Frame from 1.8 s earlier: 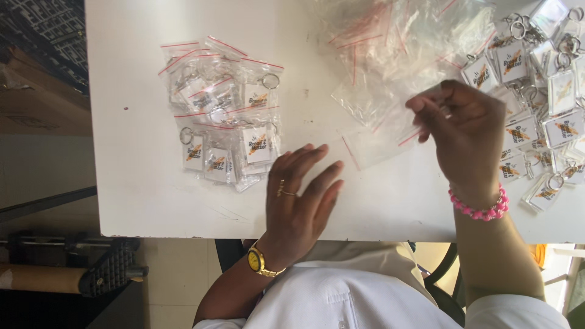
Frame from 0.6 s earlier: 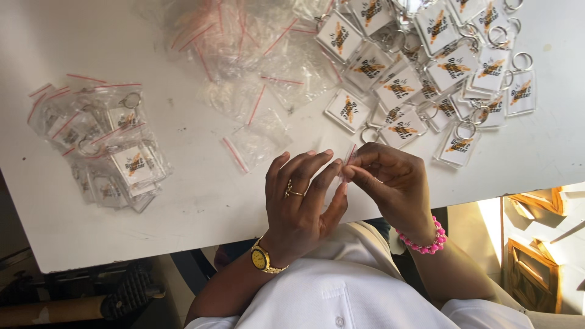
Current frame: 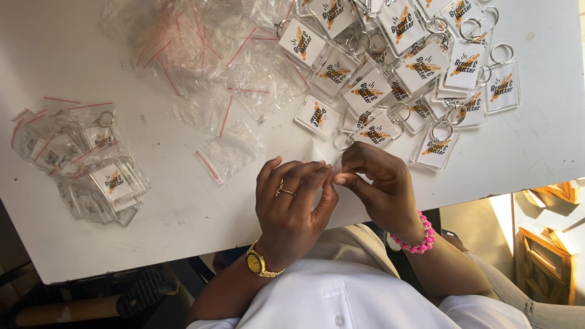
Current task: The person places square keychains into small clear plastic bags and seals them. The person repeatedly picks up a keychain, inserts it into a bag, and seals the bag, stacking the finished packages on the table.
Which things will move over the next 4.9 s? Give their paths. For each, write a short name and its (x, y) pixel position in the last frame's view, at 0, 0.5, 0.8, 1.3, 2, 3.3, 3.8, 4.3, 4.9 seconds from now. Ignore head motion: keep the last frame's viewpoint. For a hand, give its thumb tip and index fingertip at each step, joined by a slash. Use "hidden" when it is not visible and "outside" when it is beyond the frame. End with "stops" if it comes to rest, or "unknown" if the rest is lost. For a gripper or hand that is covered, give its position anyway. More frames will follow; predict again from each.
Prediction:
clear zip bag with red strip: (327, 157) (345, 157) (324, 138) (329, 135) (330, 146) (319, 140) (327, 161) (330, 167) (321, 148)
square acrylic logo keychain: (436, 148) (436, 148) (436, 148) (456, 146) (359, 177) (324, 143) (332, 165) (334, 171) (325, 155)
left hand: (327, 176)/(329, 169) (332, 163)/(337, 160) (311, 148)/(313, 149) (315, 145)/(318, 146) (325, 153)/(321, 156) (302, 161)/(306, 158) (311, 167)/(315, 164) (318, 168)/(320, 167) (311, 153)/(309, 154)
right hand: (336, 172)/(343, 177) (345, 172)/(355, 168) (430, 139)/(467, 127) (437, 134)/(458, 115) (374, 184)/(391, 177) (342, 151)/(349, 139) (347, 163)/(345, 164) (336, 173)/(342, 174) (354, 148)/(341, 157)

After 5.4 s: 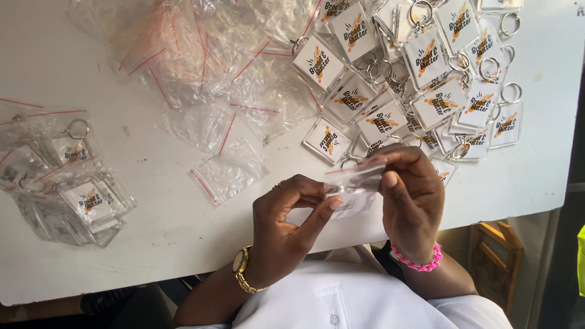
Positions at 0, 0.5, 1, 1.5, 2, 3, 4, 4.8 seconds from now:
clear zip bag with red strip: (353, 190) (341, 179) (253, 212) (161, 225) (31, 202) (8, 224) (22, 220) (22, 220)
square acrylic logo keychain: (351, 198) (333, 194) (254, 224) (161, 236) (38, 216) (12, 235) (28, 223) (28, 223)
clear zip bag with red strip: (229, 174) (229, 174) (229, 174) (229, 174) (229, 174) (229, 174) (229, 180) (292, 182)
left hand: (336, 200)/(327, 196) (290, 230)/(287, 231) (180, 291)/(184, 290) (68, 294)/(83, 290) outside outside (204, 201)/(211, 188) (306, 222)/(305, 220)
right hand: (390, 176)/(382, 163) (348, 199)/(349, 190) (248, 236)/(245, 211) (155, 262)/(165, 243) (131, 261)/(137, 242) (152, 244)/(152, 233) (252, 209)/(253, 189) (309, 229)/(312, 211)

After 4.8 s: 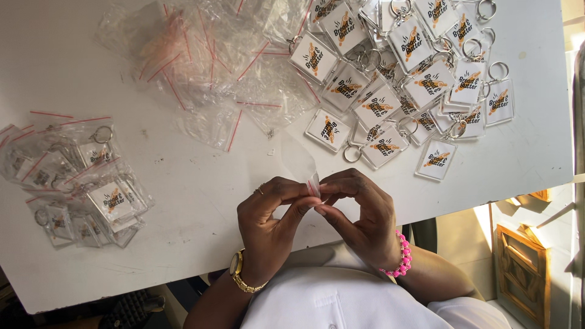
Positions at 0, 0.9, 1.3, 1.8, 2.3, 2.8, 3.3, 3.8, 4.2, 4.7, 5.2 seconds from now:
clear zip bag with red strip: (300, 164) (317, 164) (316, 164) (313, 163) (309, 163) (312, 164) (308, 166) (314, 189) (324, 182) (316, 172) (311, 166)
left hand: (315, 196)/(314, 196) (334, 201)/(334, 198) (324, 192)/(332, 198) (323, 193)/(328, 195) (329, 199)/(332, 201) (323, 197)/(327, 197) (323, 197)/(328, 197) (325, 198)/(328, 198) (329, 192)/(325, 186) (304, 179)/(310, 175) (297, 185)/(296, 181)
right hand: (319, 205)/(320, 188) (329, 204)/(342, 188) (333, 202)/(337, 188) (334, 201)/(334, 185) (333, 200)/(331, 187) (337, 195)/(329, 189) (333, 199)/(327, 184) (345, 195)/(324, 185) (332, 187)/(334, 183) (382, 152)/(405, 134) (370, 150)/(401, 132)

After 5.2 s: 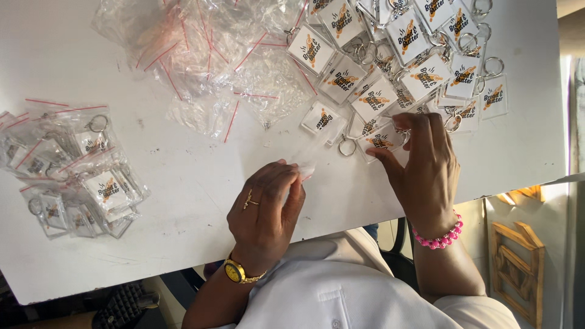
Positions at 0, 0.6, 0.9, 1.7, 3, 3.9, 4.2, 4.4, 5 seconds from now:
clear zip bag with red strip: (309, 157) (264, 181) (260, 180) (291, 163) (308, 175) (328, 189) (326, 202) (326, 203) (323, 185)
square acrylic logo keychain: (381, 143) (378, 169) (319, 209) (326, 203) (310, 176) (328, 188) (326, 202) (326, 203) (323, 184)
left hand: (294, 176)/(293, 172) (255, 195)/(255, 185) (258, 193)/(258, 193) (291, 175)/(291, 174) (304, 176)/(305, 175) (321, 213)/(317, 191) (314, 207)/(319, 202) (308, 220)/(318, 205) (293, 236)/(298, 189)
right hand: (367, 144)/(398, 126) (367, 163)/(382, 162) (318, 201)/(323, 203) (333, 200)/(324, 194) (326, 218)/(330, 158) (351, 189)/(350, 195) (340, 192)/(340, 195) (337, 206)/(342, 205) (331, 197)/(341, 194)

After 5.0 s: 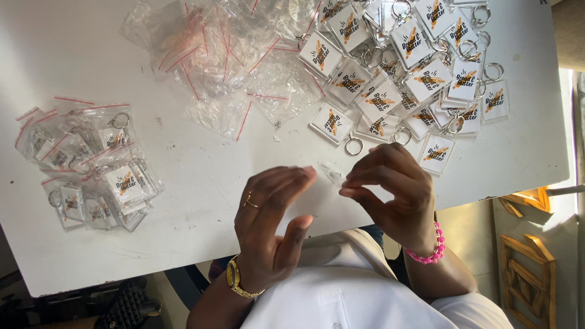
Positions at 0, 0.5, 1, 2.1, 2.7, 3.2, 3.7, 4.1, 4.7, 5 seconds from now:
clear zip bag with red strip: (331, 176) (334, 190) (328, 194) (310, 222) (255, 203) (133, 190) (91, 193) stops
square acrylic logo keychain: (331, 175) (334, 190) (327, 193) (308, 224) (256, 208) (140, 201) (97, 201) (93, 195) stops
left hand: (304, 216)/(309, 176) (321, 196)/(327, 192) (319, 200)/(325, 205) (276, 219)/(280, 219) (209, 220)/(210, 216) (122, 212)/(117, 217) (69, 212)/(67, 206) (10, 244)/outside (158, 197)/(151, 180) (191, 190)/(187, 173)
right hand: (339, 187)/(348, 185) (343, 194)/(349, 194) (338, 194)/(338, 200) (322, 203)/(330, 208) (264, 214)/(268, 208) (211, 214)/(212, 208) (205, 206)/(206, 200) (204, 206)/(205, 201) (234, 173)/(231, 168) (243, 154)/(219, 139)

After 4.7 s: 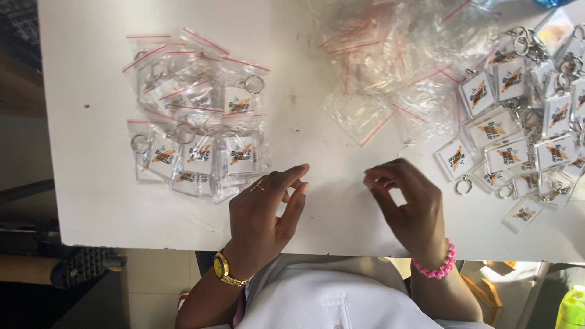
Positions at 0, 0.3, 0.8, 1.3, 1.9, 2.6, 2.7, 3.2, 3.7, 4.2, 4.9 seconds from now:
clear zip bag with red strip: (360, 115) (360, 115) (363, 166) (402, 191) (450, 211) (481, 217) (477, 216) (460, 212) (443, 182) (441, 173) (466, 189)
square acrylic logo keychain: (506, 155) (506, 155) (506, 155) (506, 155) (506, 155) (506, 155) (506, 155) (506, 155) (506, 155) (505, 159) (475, 234)
left hand: (302, 186)/(307, 168) (340, 190)/(346, 173) (357, 199)/(363, 184) (411, 230)/(419, 213) (452, 220)/(460, 208) (473, 233)/(495, 221) (471, 232)/(492, 222) (460, 218)/(466, 219) (446, 195)/(450, 191) (444, 187)/(448, 183) (467, 198)/(476, 194)
right hand: (367, 181)/(367, 175) (380, 165)/(368, 143) (372, 173)/(373, 171) (422, 194)/(408, 203) (455, 223)/(445, 216) (472, 226)/(470, 230) (465, 225)/(469, 230) (463, 232)/(468, 231) (523, 176)/(541, 158) (536, 166)/(533, 149) (499, 259)/(499, 217)

